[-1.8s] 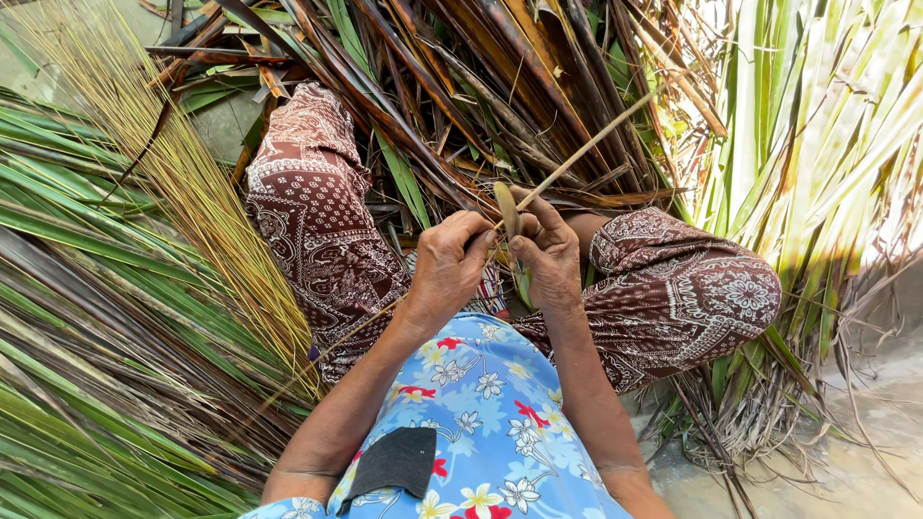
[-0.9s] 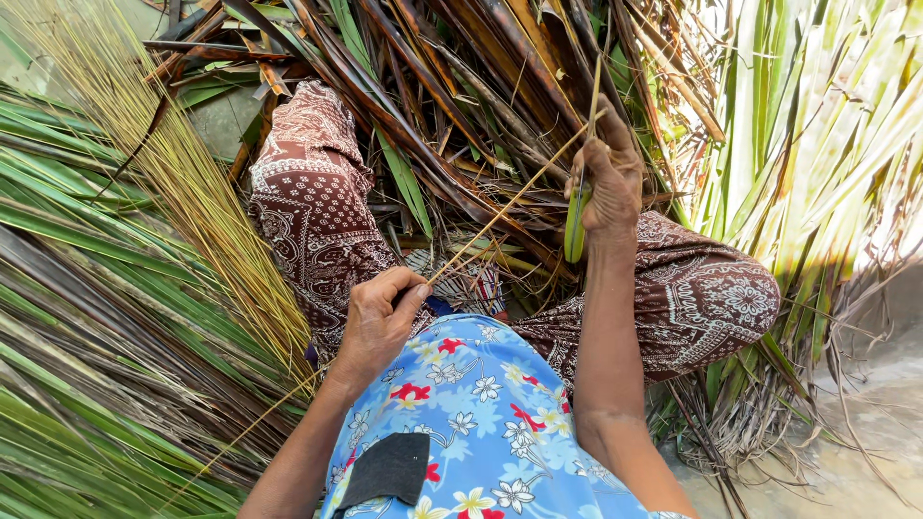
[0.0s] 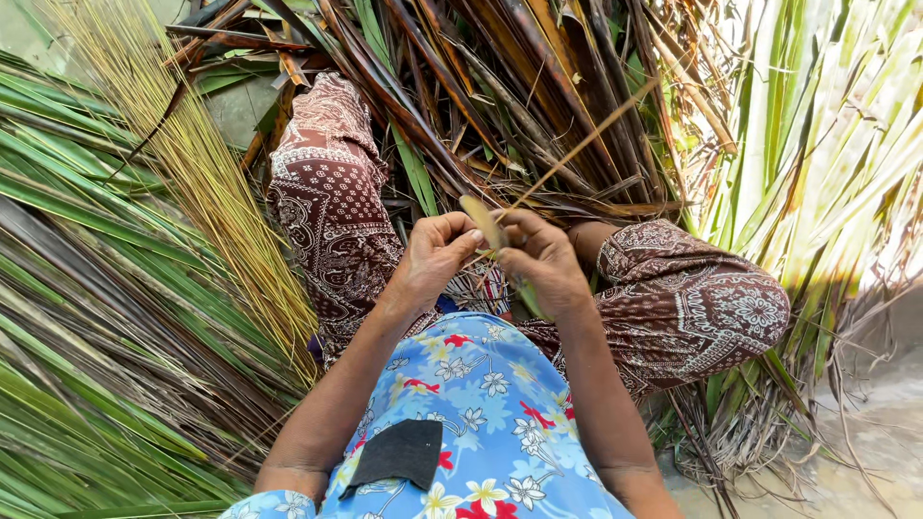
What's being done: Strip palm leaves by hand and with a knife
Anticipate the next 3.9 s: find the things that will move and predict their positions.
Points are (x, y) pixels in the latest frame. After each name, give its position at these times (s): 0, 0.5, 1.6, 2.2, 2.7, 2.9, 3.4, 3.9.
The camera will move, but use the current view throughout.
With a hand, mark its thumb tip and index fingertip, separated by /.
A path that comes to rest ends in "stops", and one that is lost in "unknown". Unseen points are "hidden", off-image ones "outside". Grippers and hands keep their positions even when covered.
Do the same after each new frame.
knife with green handle: (503, 257) (596, 213) (585, 213) (627, 220) (596, 219) (593, 204) (504, 168) (561, 170)
thin yellow palm midrib: (473, 242) (443, 280) (413, 294) (136, 234) (158, 256) (163, 261) hidden hidden
dry orange-brown palm leaf strip: hidden hidden hidden hidden hidden hidden (452, 81) (501, 72)
left hand: (487, 234)/(491, 245) (459, 268)/(460, 277) (427, 287)/(433, 300) (119, 258)/(138, 250) (13, 262)/(18, 284) (170, 298)/(170, 288) (268, 279)/(263, 255) (327, 197)/(333, 176)
right hand: (500, 255)/(497, 209) (604, 180)/(597, 158) (583, 187)/(578, 160) (655, 169)/(647, 166) (590, 189)/(600, 170) (582, 185)/(595, 160) (496, 163)/(498, 150) (526, 164)/(530, 154)

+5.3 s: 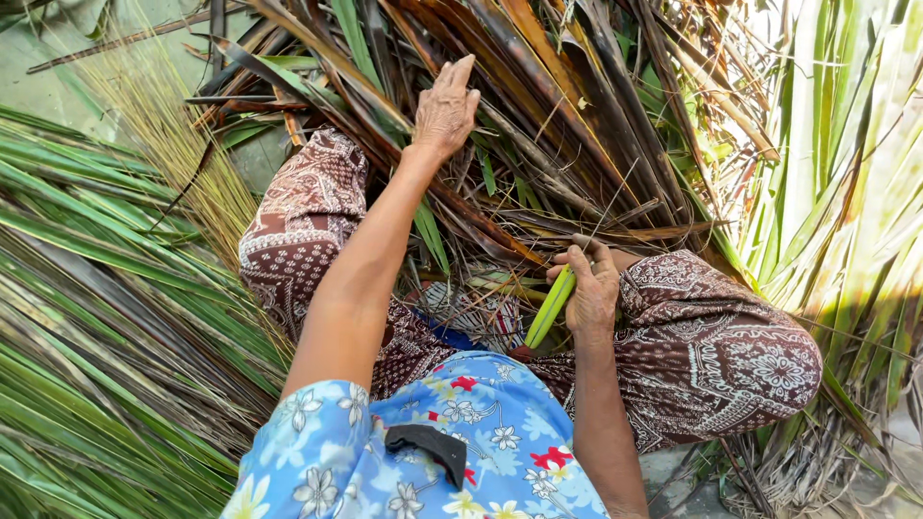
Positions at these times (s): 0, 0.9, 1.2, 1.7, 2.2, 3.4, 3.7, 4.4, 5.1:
knife with green handle: (580, 259) (575, 248) (567, 248) (565, 245) (562, 243) (551, 265) (521, 300) (519, 307) (754, 169)
long brown palm leaf with yellow midrib: hidden hidden hidden (524, 76) (504, 81) (450, 175) (492, 189) (493, 197) (456, 271)
left hand: (470, 91)/(468, 61) (518, 93)/(557, 70) (493, 122)/(510, 110) (493, 70)/(521, 48) (484, 71)/(499, 63) (397, 188)/(392, 197) (422, 206)/(419, 213) (412, 244)/(419, 235) (272, 347)/(273, 343)
right hand: (573, 248)/(577, 238) (565, 241)/(572, 230) (558, 243)/(565, 231) (552, 244)/(561, 232) (549, 240)/(557, 231) (535, 272)/(564, 236) (506, 298)/(508, 258) (493, 296)/(488, 262) (732, 137)/(738, 114)

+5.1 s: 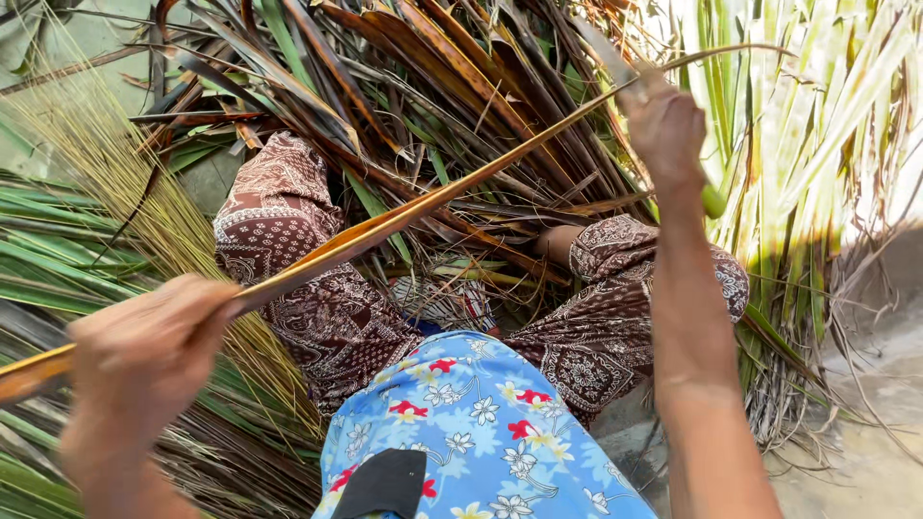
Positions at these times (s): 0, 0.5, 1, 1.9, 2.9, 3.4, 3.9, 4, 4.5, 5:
knife with green handle: (656, 115) hidden hidden (669, 170) (586, 227) (583, 222) (806, 272) (850, 282) (698, 227) (665, 243)
long brown palm leaf with yellow midrib: (411, 211) (228, 158) outside (478, 162) (410, 157) (378, 183) (320, 202) (316, 199) (300, 42) (284, 128)

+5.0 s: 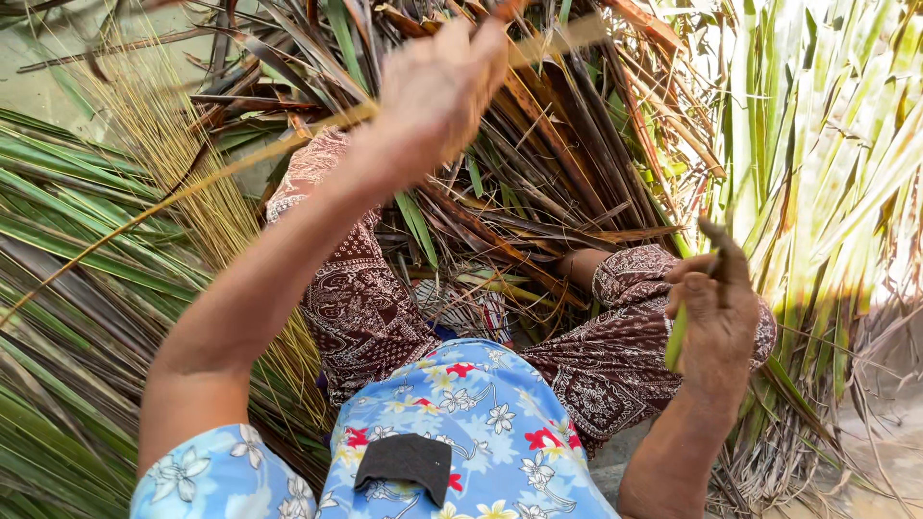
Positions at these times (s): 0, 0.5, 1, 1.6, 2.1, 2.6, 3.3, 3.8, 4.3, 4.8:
knife with green handle: (710, 274) (546, 275) (533, 284) (571, 256) (563, 257) (604, 206) (586, 200) (654, 228) (484, 295) (490, 304)
long brown palm leaf with yellow midrib: (353, 115) (518, 254) (523, 263) (464, 316) (432, 314) (429, 326) (403, 313) (347, 302) (458, 283) (469, 285)
left hand: (496, 61)/(481, 73) (517, 256)/(518, 259) (532, 252)/(533, 264) (461, 315)/(459, 327) (430, 318)/(427, 329) (428, 327)/(426, 338) (396, 316)/(401, 324) (343, 309)/(350, 320) (455, 292)/(459, 296) (482, 280)/(486, 287)
right hand: (698, 272)/(700, 227) (535, 281)/(546, 224) (517, 298)/(532, 241) (564, 245)/(579, 201) (549, 234)/(564, 189) (592, 196)/(616, 168) (570, 207)/(597, 181) (665, 204)/(642, 187) (483, 320)/(488, 253) (482, 330)/(486, 265)

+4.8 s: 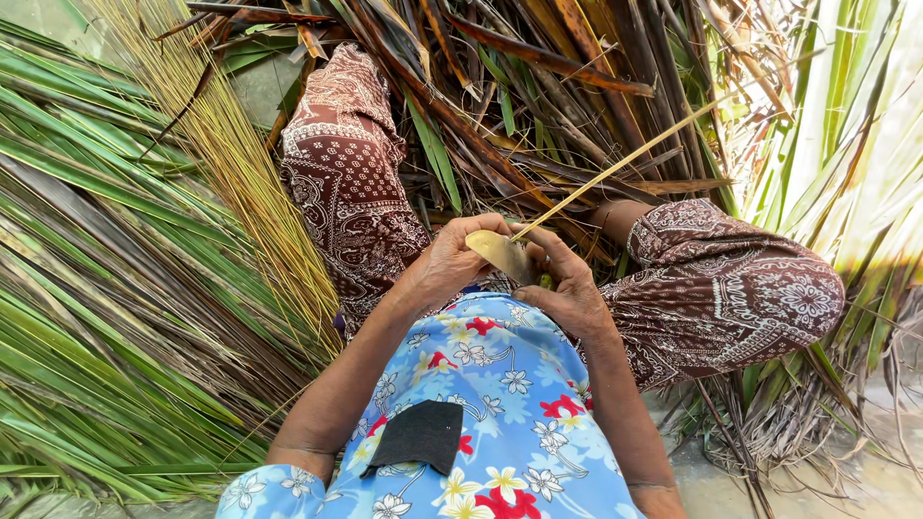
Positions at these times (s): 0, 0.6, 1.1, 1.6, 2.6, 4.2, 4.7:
knife with green handle: (519, 267) (596, 226) (704, 189) (626, 221) (717, 198) (647, 153) (688, 110)
long brown palm leaf with yellow midrib: (498, 245) (486, 285) (394, 303) (281, 134) (642, 177) (402, 257) (416, 238)
left hand: (512, 240)/(516, 249) (483, 290)/(482, 302) (388, 311)/(393, 317) (264, 138)/(266, 115) (619, 177)/(640, 177) (277, 322)/(290, 322) unknown
right hand: (509, 294)/(517, 223) (589, 216)/(603, 169) (728, 158)/(736, 139) (625, 205)/(626, 182) (744, 205)/(718, 156) (666, 131)/(666, 96) (713, 78)/(724, 48)

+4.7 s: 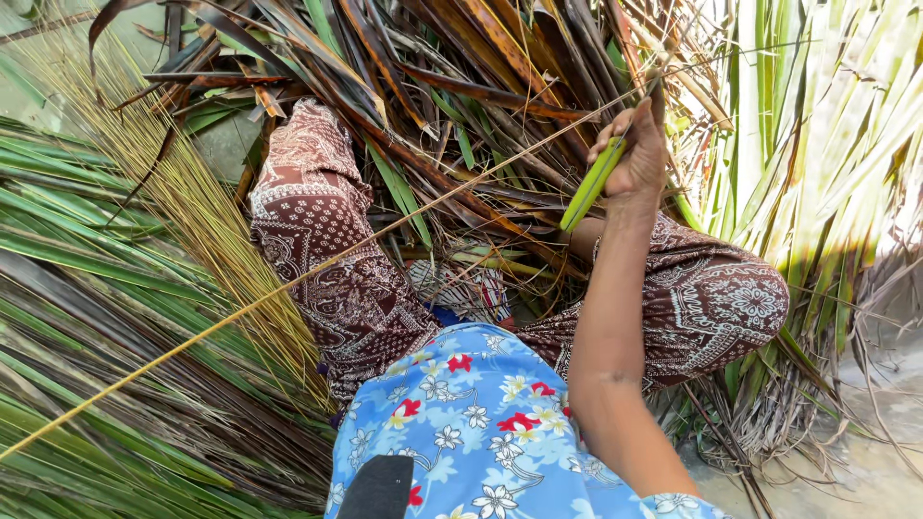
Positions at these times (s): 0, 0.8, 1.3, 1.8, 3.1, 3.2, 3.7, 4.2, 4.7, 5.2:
knife with green handle: (627, 133) (522, 244) (494, 269) (517, 241) (584, 206) (585, 205) (589, 213) (555, 242) (559, 215) (556, 236)
long brown palm leaf with yellow midrib: (385, 280) (406, 242) (450, 267) (403, 309) (272, 327) (292, 326) (412, 292) (431, 294) (382, 316) (369, 314)
right hand: (644, 104)/(651, 75) (511, 234)/(502, 199) (487, 267)/(481, 230) (514, 232)/(507, 202) (593, 178)/(591, 149) (597, 180)/(595, 151) (608, 174)/(593, 188) (552, 228)/(545, 206) (559, 200)/(556, 182) (555, 218)/(549, 201)

